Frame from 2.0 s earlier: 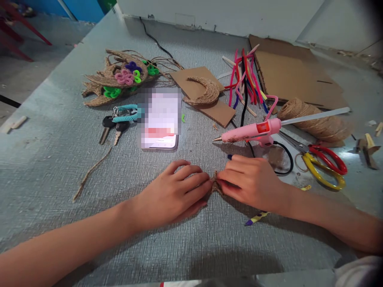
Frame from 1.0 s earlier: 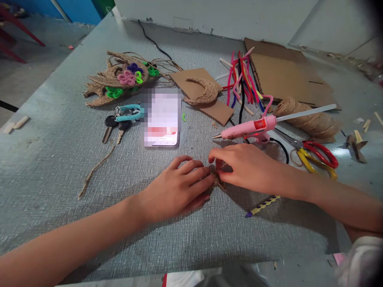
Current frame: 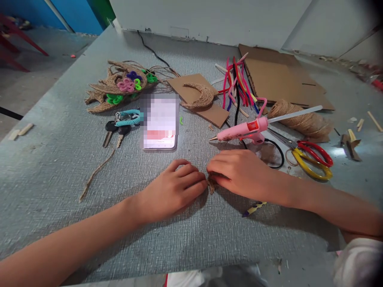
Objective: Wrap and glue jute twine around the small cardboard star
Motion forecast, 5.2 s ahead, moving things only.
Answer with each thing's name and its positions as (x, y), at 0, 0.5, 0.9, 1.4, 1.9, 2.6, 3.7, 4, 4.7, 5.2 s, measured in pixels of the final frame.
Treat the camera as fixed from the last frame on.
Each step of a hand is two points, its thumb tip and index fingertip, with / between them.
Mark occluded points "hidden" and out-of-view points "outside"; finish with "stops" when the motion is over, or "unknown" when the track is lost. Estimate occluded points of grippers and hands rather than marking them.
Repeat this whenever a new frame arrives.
pink hot glue gun: (244, 130) (244, 130) (244, 130) (244, 130) (244, 130) (244, 130) (244, 130) (244, 130) (260, 164) (250, 183)
right hand: (214, 175)/(213, 175) (215, 173)/(218, 177) (215, 172)/(217, 176) (220, 178)/(214, 181) (217, 184)/(208, 182) (216, 185)/(209, 185) (236, 171)/(239, 171) (254, 147)/(266, 135) (252, 168)/(253, 164) (251, 180)/(256, 182)

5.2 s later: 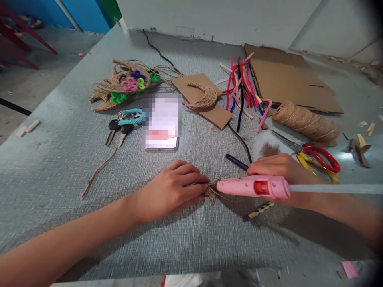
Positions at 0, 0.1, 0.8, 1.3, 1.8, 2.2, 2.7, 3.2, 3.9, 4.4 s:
pink hot glue gun: (253, 187) (253, 188) (246, 178) (254, 129) (251, 132) stops
left hand: (205, 197)/(210, 190) (206, 196)/(210, 190) (205, 196)/(208, 191) (205, 197)/(208, 191) (205, 196)/(209, 191) (206, 197)/(209, 188) (205, 195)/(207, 186) (204, 192)/(208, 185) (203, 194)/(207, 187) (204, 195)/(198, 178)
right hand: (253, 184)/(258, 186) (253, 185)/(259, 186) (250, 173)/(268, 180) (248, 141)/(246, 136) (277, 152)/(281, 143) (229, 202)/(233, 188) (221, 184)/(216, 185) (220, 175)/(212, 176) (216, 184)/(212, 184) (213, 180)/(205, 175)

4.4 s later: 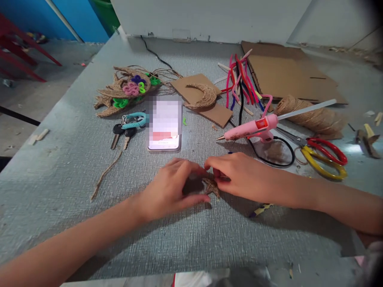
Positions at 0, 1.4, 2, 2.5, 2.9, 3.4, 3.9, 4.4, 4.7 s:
left hand: (209, 193)/(202, 177) (204, 183)/(205, 182) (204, 184)/(207, 183) (204, 183)/(205, 184) (204, 184)/(205, 183) (204, 184)/(206, 183) stops
right hand: (217, 178)/(209, 174) (216, 175)/(208, 173) (216, 175)/(207, 173) (216, 176)/(204, 171) (216, 173)/(205, 170) (215, 174)/(206, 171) (215, 174)/(206, 171) (214, 173)/(207, 171) (219, 165)/(210, 167)

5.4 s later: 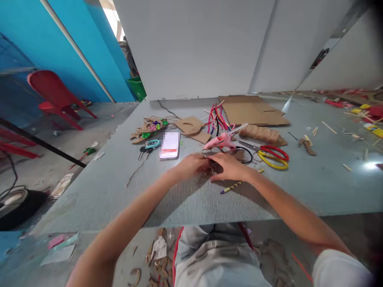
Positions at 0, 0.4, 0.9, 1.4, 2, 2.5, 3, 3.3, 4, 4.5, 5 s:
small twine-wrapped cardboard star: (212, 167) (212, 167) (212, 159) (215, 158) (214, 160) (214, 162) (214, 164) (213, 165) (213, 160) (212, 161) (214, 157)
left hand: (208, 170)/(209, 168) (209, 169)/(211, 164) (209, 156)/(209, 152) (212, 155)/(212, 157) (211, 161)/(212, 163) (212, 165)/(211, 165) (211, 165)/(210, 169) (210, 165)/(210, 169) (176, 141)/(164, 131) (175, 139)/(169, 135) (201, 143)/(200, 145)
right hand: (210, 180)/(205, 159) (213, 179)/(208, 162) (216, 167)/(213, 149) (214, 166)/(219, 145) (220, 162)/(221, 146) (218, 165)/(217, 150) (217, 168)/(214, 155) (218, 166)/(214, 154) (217, 161)/(218, 153) (217, 162)/(217, 155) (218, 158)/(219, 152)

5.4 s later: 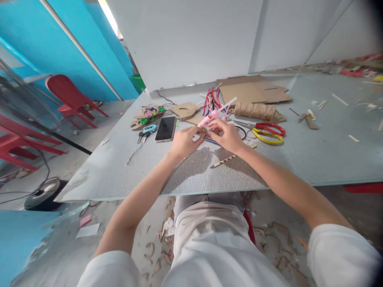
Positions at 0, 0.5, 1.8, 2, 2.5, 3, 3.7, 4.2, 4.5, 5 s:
left hand: (203, 135)/(202, 134) (202, 138)/(201, 137) (204, 138)/(204, 135) (203, 135)/(203, 133) (204, 135)/(204, 135) (198, 121)/(201, 130) (200, 129)/(197, 131) (195, 123)/(196, 127) (198, 127)/(202, 132) (203, 135)/(203, 137)

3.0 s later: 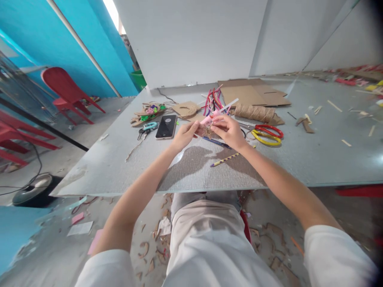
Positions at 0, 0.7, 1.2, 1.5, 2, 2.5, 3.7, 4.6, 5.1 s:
small twine-wrapped cardboard star: (208, 132) (208, 132) (207, 131) (206, 131) (205, 136) (208, 132) (207, 131) (205, 134) (165, 105)
left hand: (200, 120)/(203, 129) (201, 127)/(198, 130) (196, 122)/(198, 126) (200, 125)/(203, 131) (204, 134)/(204, 136) (206, 136)/(207, 138) (189, 124)/(191, 129) (203, 132)/(203, 131) (164, 106)/(170, 107)
right hand: (211, 129)/(213, 123) (211, 131)/(212, 126) (210, 130)/(212, 125) (211, 129)/(212, 124) (208, 135)/(208, 127) (210, 131)/(213, 125) (210, 132)/(213, 126) (209, 134)/(208, 128) (221, 124)/(226, 115)

